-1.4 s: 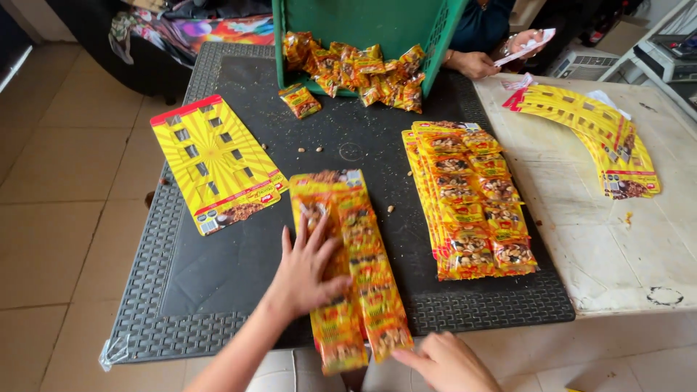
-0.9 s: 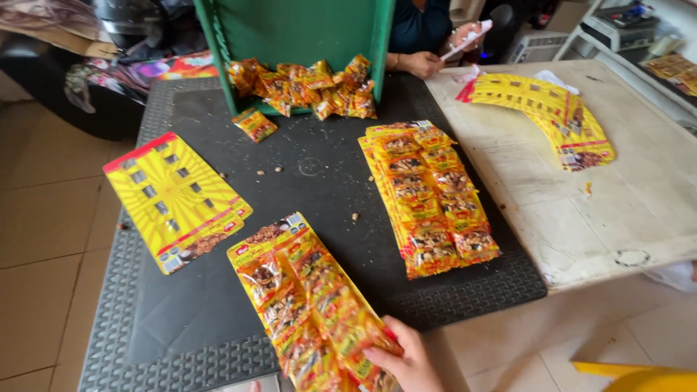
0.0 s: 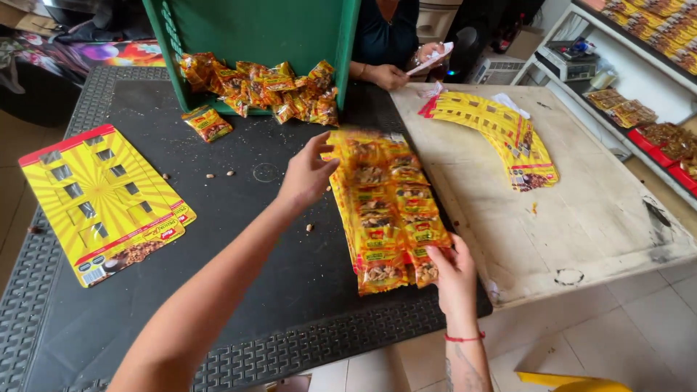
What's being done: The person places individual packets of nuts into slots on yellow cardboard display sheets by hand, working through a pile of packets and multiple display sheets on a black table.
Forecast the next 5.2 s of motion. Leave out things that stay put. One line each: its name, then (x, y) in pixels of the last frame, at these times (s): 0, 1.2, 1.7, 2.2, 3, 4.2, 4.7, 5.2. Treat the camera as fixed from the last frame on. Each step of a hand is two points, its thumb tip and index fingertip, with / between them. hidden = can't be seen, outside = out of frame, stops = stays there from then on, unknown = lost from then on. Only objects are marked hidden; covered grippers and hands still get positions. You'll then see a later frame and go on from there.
yellow display sheet filled with nut packets: (387, 212) (405, 205) stops
yellow slotted cardboard display sheet: (100, 203) (148, 317) (136, 287) (119, 248) (94, 192) stops
yellow slotted cardboard display sheet: (186, 216) (164, 338) (149, 356) (255, 279) (198, 239) (205, 258) stops
small orange nut packet: (207, 123) (207, 123) (207, 123) (207, 123) (207, 123) (289, 216) (243, 267) (290, 279)
bunch of orange nut packets: (242, 85) (242, 85) (242, 85) (242, 85) (242, 80) (283, 106) stops
left hand: (337, 161)/(325, 136) (149, 389)/(175, 372) (83, 365)/(90, 375) unknown
right hand: (427, 246)/(442, 231) outside/(186, 356) (195, 385)/(183, 380) (299, 352)/(283, 347) (202, 77)/(196, 63) (299, 182)/(298, 202) (270, 305)/(268, 295) (314, 283)/(318, 284)

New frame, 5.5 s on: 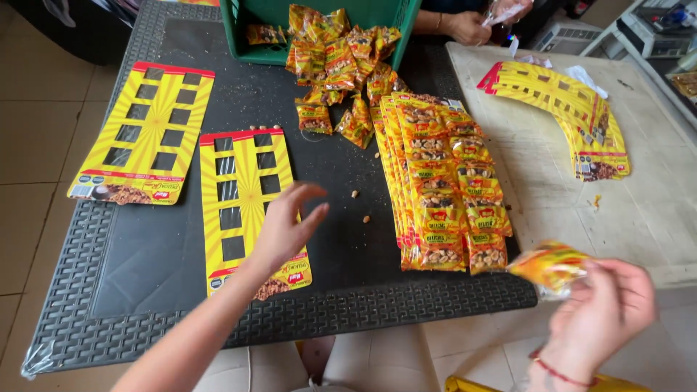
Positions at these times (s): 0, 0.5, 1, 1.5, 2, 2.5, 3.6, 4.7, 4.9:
yellow slotted cardboard display sheet: (251, 209) (251, 209) (251, 209) (245, 208) (308, 239) (285, 222) (265, 183) (252, 207) (252, 207)
small orange nut packet: (314, 117) (322, 137) (296, 321) (307, 301) (384, 290) (397, 300) (366, 319) (312, 270) (309, 268)
left hand: (325, 207)/(325, 197) (300, 152)/(313, 140) (263, 333)/(256, 308) (278, 269)/(268, 245) (246, 263)/(224, 221) (188, 225)/(244, 210) (282, 265)/(295, 228) (297, 259)/(298, 244) (322, 289)/(304, 254)
right hand: (581, 267)/(591, 268) (535, 275)/(538, 283) (313, 296)/(312, 296) (318, 277)/(322, 275) (412, 270)/(417, 265) (420, 283)/(423, 279) (376, 294)/(379, 293) (313, 213)/(317, 208) (337, 154)/(338, 143)

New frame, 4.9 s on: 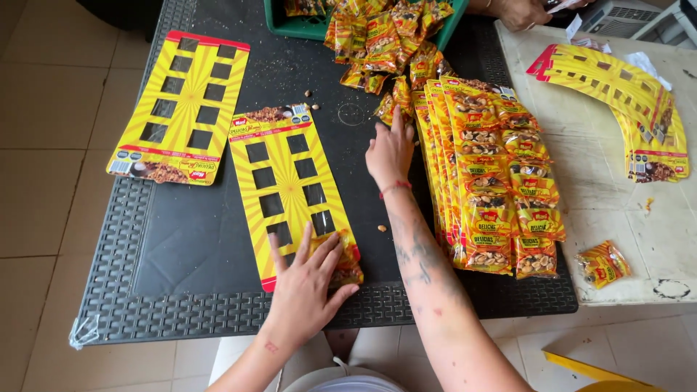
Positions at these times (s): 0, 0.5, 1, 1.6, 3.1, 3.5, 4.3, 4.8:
small orange nut packet: (343, 261) (307, 280) stops
small orange nut packet: (389, 109) (290, 216) (313, 265) (306, 244) stops
small orange nut packet: (403, 93) (403, 93) (403, 93) (377, 84) (301, 201) (300, 207) stops
small orange nut packet: (363, 78) (363, 78) (363, 78) (363, 78) (363, 78) (357, 71) (295, 150) (300, 171)
left hand: (358, 285)/(340, 247) (298, 222)/(298, 216) (305, 252)/(306, 248) (318, 217)/(314, 206) (293, 186)/(286, 185) (292, 188)/(274, 173) (280, 143)/(289, 144) (286, 159)/(278, 148)
right hand: (373, 141)/(375, 130) (303, 253)/(291, 254) (323, 248)/(324, 245) (365, 114)/(376, 103) (318, 183)/(320, 179) (361, 108)/(362, 94) (303, 167)/(302, 152) (307, 157)/(306, 152)

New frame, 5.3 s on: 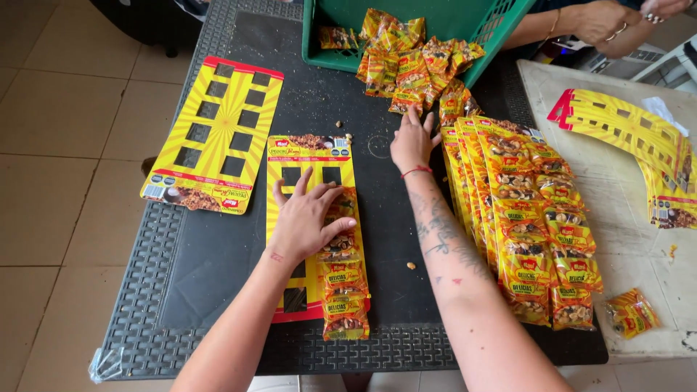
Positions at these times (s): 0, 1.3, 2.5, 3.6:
small orange nut packet: (408, 100) (332, 179) stops
small orange nut packet: hidden (417, 90) (414, 245) (356, 342)
left hand: (359, 218)/(340, 192) (338, 200)/(322, 172) (322, 286)/(297, 246) (334, 322)/(332, 320)
right hand: (397, 134)/(400, 122) (341, 148)/(342, 142) (407, 232)/(416, 228) (351, 307)/(347, 299)

